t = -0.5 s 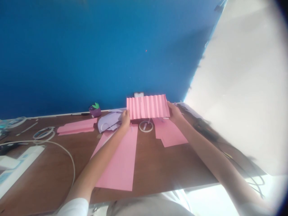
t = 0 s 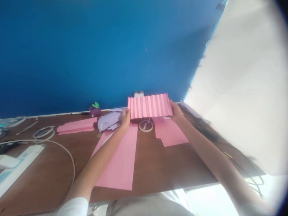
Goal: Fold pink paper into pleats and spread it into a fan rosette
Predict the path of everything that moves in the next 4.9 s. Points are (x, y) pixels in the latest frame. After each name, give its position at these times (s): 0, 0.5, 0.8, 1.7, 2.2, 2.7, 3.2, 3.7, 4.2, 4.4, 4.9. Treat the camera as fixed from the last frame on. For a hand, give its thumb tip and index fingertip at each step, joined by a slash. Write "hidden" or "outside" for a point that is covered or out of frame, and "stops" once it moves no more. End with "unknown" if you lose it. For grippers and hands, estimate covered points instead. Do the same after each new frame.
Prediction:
pleated pink paper: (149, 106) (150, 110) (147, 113) (144, 116) (145, 118) stops
left hand: (130, 109)/(131, 111) (140, 114)/(140, 112) (146, 119)/(146, 115) (139, 118)/(140, 115) (143, 115)/(142, 113) (145, 118)/(143, 116) (145, 121)/(142, 115) (144, 120)/(141, 114) (144, 119)/(141, 115) (146, 119)/(143, 116) (148, 122)/(146, 117)
right hand: (169, 100)/(167, 102) (165, 102)/(162, 105) (154, 110)/(154, 111) (151, 114)/(151, 110) (156, 119)/(154, 115) (154, 118)/(152, 115) (155, 116)/(156, 111) (155, 116)/(153, 114) (155, 118)/(153, 113) (155, 117)/(153, 112) (153, 119)/(151, 115)

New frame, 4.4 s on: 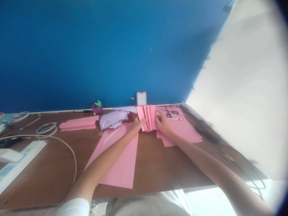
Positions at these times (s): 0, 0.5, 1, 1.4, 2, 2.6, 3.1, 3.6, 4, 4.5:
left hand: (148, 119)/(145, 115) (150, 122)/(147, 117) (152, 124)/(150, 121) (150, 121)/(148, 119) (151, 121)/(150, 119) (150, 121)/(149, 123) (147, 118)/(148, 118) (144, 115)/(145, 114) (144, 115)/(146, 115) (146, 117)/(147, 116)
right hand: (157, 117)/(155, 112) (155, 119)/(153, 115) (156, 121)/(153, 115) (156, 120)/(154, 116) (154, 120)/(152, 116) (156, 115)/(155, 121) (152, 115)/(152, 118) (153, 113)/(152, 114) stops

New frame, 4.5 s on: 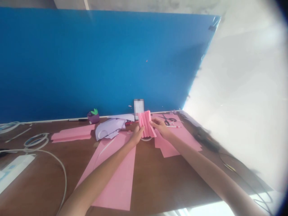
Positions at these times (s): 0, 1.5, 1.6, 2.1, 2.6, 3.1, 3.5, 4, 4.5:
pleated pink paper: (146, 124) (146, 129) (146, 130) (144, 130) (148, 125) (145, 125) (145, 127) (147, 126) (146, 129)
left hand: (144, 126)/(145, 125) (149, 131)/(148, 137) (150, 131)/(149, 137) (146, 128)/(149, 137) (148, 126)/(150, 132) (145, 126)/(146, 128) (145, 127)/(148, 128) (146, 127)/(145, 127) (147, 130)/(146, 128)
right hand: (151, 122)/(150, 121) (146, 127)/(144, 126) (146, 127)/(143, 127) (145, 129)/(144, 129) (149, 123)/(150, 126) (146, 124)/(146, 125) stops

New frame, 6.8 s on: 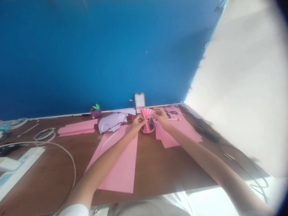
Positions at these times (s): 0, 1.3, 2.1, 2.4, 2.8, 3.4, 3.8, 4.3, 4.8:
right hand: (152, 114)/(154, 111) (153, 115)/(152, 113) (148, 121)/(149, 120) (148, 121)/(148, 121) (148, 121)/(149, 122) (149, 120)/(149, 123) (149, 120)/(150, 122) (150, 119)/(150, 119) (150, 118)/(151, 120)

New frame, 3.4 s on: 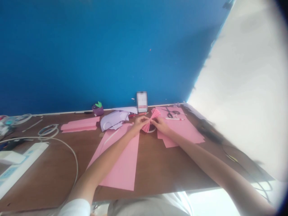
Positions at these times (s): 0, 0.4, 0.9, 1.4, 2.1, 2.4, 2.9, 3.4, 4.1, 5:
pleated pink paper: (150, 120) (151, 120) (150, 119) (151, 119) (152, 115) (151, 115) (149, 113) (150, 113) (152, 118) (150, 119)
left hand: (150, 120)/(149, 120) (150, 121)/(149, 120) (150, 120)/(148, 116) (152, 121)/(151, 118) (149, 120)/(146, 120) (146, 121)/(146, 119) (143, 119)/(144, 119) (145, 119)/(148, 118) (149, 126)/(154, 117) (152, 122)/(151, 122)
right hand: (150, 119)/(150, 122) (151, 120)/(151, 121) (152, 118)/(151, 118) (152, 117)/(152, 119) (156, 117)/(156, 113) (156, 116)/(158, 111) (154, 119)/(153, 119) (155, 118)/(153, 118) (160, 115)/(157, 113) (157, 115)/(153, 112)

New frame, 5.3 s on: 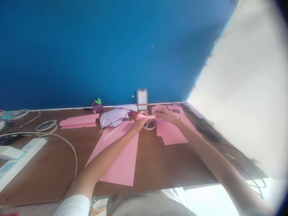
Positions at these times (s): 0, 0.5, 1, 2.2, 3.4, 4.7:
pleated pink paper: (146, 117) (143, 113) (141, 116) (136, 116) (140, 115) hidden
white tape roll: (149, 124) (149, 124) (149, 124) (152, 110) (157, 106) (153, 116)
left hand: (148, 118)/(148, 116) (148, 114)/(147, 115) (145, 115)/(145, 115) (139, 111)/(141, 113) (146, 113)/(147, 117) unknown
right hand: (155, 113)/(154, 114) (152, 115)/(152, 117) (150, 118)/(150, 119) (155, 111)/(153, 110) (162, 104)/(161, 106) (149, 122)/(150, 124)

